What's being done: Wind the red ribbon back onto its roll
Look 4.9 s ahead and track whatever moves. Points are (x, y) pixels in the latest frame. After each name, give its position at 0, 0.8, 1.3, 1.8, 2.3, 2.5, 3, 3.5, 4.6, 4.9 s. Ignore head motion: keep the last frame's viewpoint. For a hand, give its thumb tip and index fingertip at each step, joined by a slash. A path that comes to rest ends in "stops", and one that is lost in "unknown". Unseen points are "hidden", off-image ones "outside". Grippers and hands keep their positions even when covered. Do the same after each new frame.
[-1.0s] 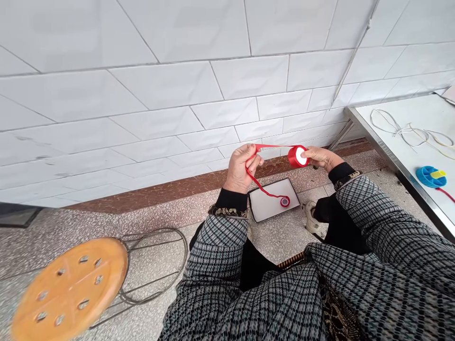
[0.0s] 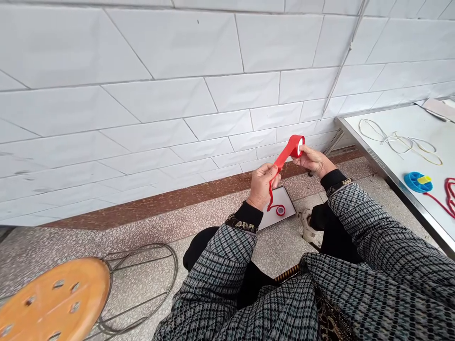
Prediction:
red ribbon roll: (296, 146) (290, 152) (289, 161) (298, 145) (294, 145) (289, 148) (284, 157) (281, 157) (281, 153) (281, 153)
left hand: (280, 163)/(277, 174) (264, 151)/(261, 166) (253, 147)/(250, 161) (287, 168)/(282, 177) (291, 167)/(288, 158) (291, 169)/(283, 152) (285, 170)/(283, 158) (285, 170)/(278, 161) (278, 170)/(272, 176) (269, 162)/(265, 173)
right hand: (292, 149)/(294, 146) (291, 156)/(290, 148) (291, 162)/(290, 157) (295, 148)/(297, 143) (289, 147)/(292, 146) (285, 152)/(286, 149) (280, 160)/(279, 160) (276, 161)/(273, 164) (280, 154)/(280, 149) (279, 156)/(277, 151)

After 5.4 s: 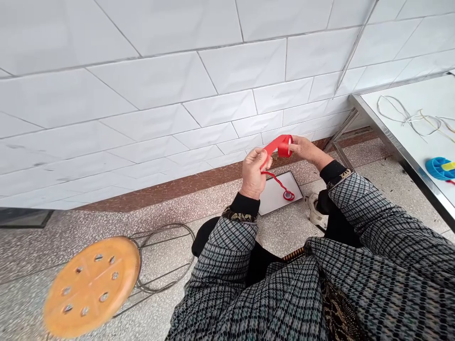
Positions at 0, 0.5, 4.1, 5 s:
red ribbon roll: (285, 146) (287, 144) (313, 117) (287, 139)
left hand: (268, 147)/(266, 159) (288, 155)/(283, 162) unknown
right hand: (283, 149)/(282, 144) (282, 144)/(282, 147) (307, 120)/(305, 98) (291, 139)/(279, 133)

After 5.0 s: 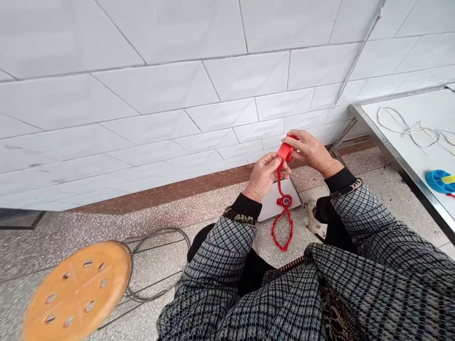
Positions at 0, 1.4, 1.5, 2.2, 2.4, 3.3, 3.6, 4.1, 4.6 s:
left hand: (283, 157)/(282, 160) (286, 161)/(286, 173) (286, 162)/(286, 174) (294, 163)/(295, 173) (294, 163)/(293, 173) (290, 162)/(283, 159) (290, 165)/(286, 151) (290, 167)/(285, 158) (287, 160)/(280, 167)
right hand: (292, 147)/(280, 141) (297, 149)/(288, 137) (297, 150)/(288, 139) (289, 146)/(291, 145) (287, 147)/(291, 148) (284, 150)/(283, 154) (284, 150)/(280, 156) (287, 160)/(281, 145) (291, 149)/(290, 147)

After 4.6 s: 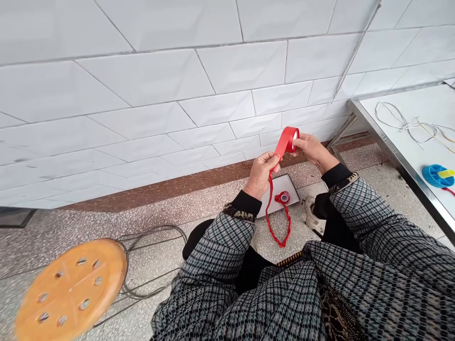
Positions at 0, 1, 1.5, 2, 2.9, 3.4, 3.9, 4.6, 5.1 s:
red ribbon roll: (290, 139) (283, 146) (285, 145) (283, 147) (303, 130) (344, 115) (327, 123) (294, 139) (288, 145)
left hand: (284, 155)/(277, 162) (286, 157)/(278, 149) (288, 157)/(280, 160) (288, 158)/(279, 148) (281, 161)/(283, 159) unknown
right hand: (289, 144)/(287, 142) (280, 149)/(281, 150) (280, 147)/(281, 149) (276, 143)/(277, 154) (301, 135)/(299, 119) (342, 117)/(348, 104) unknown

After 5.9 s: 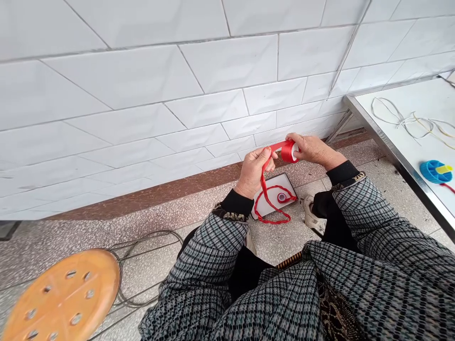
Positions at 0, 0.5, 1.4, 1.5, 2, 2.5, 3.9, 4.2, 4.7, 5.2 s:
red ribbon roll: (289, 152) (294, 142) (286, 141) (287, 140) (288, 142) (283, 147) (288, 138) (286, 143) (280, 148) (291, 137)
left hand: (274, 144)/(276, 160) (288, 155)/(291, 167) (287, 150)/(288, 162) (287, 150)/(285, 161) (284, 158)/(282, 142) (286, 161)/(281, 148) (286, 153)/(282, 158) (283, 159)/(283, 145) (285, 160)/(278, 150) (284, 153)/(277, 159)
right hand: (296, 152)/(285, 139) (296, 143)/(291, 138) (282, 142)/(282, 145) (282, 141)/(281, 146) (281, 141)/(277, 149) (279, 147)/(276, 145) (282, 141)/(280, 142) (279, 143)/(277, 148) (277, 151)/(274, 147) (290, 141)/(289, 141)

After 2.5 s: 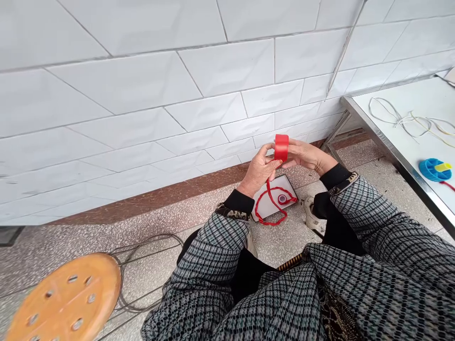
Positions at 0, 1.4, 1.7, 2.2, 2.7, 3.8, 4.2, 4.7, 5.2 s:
red ribbon roll: (282, 148) (286, 139) (284, 144) (278, 149) (289, 138) (286, 141) (284, 144) (281, 146) (282, 154)
left hand: (284, 161)/(279, 149) (284, 154)/(280, 159) (282, 159)/(281, 146) (283, 161)/(276, 151) (282, 154)/(276, 160) (286, 157)/(279, 166) (282, 158)/(277, 158) (283, 161)/(279, 149) (286, 166)/(280, 155)
right hand: (277, 148)/(274, 146) (280, 142)/(278, 143) (278, 144)/(275, 149) (275, 152)/(272, 148) (288, 142)/(287, 142) (282, 142)/(281, 144) (277, 145)/(278, 147) (276, 147)/(275, 152) (280, 157)/(277, 142)

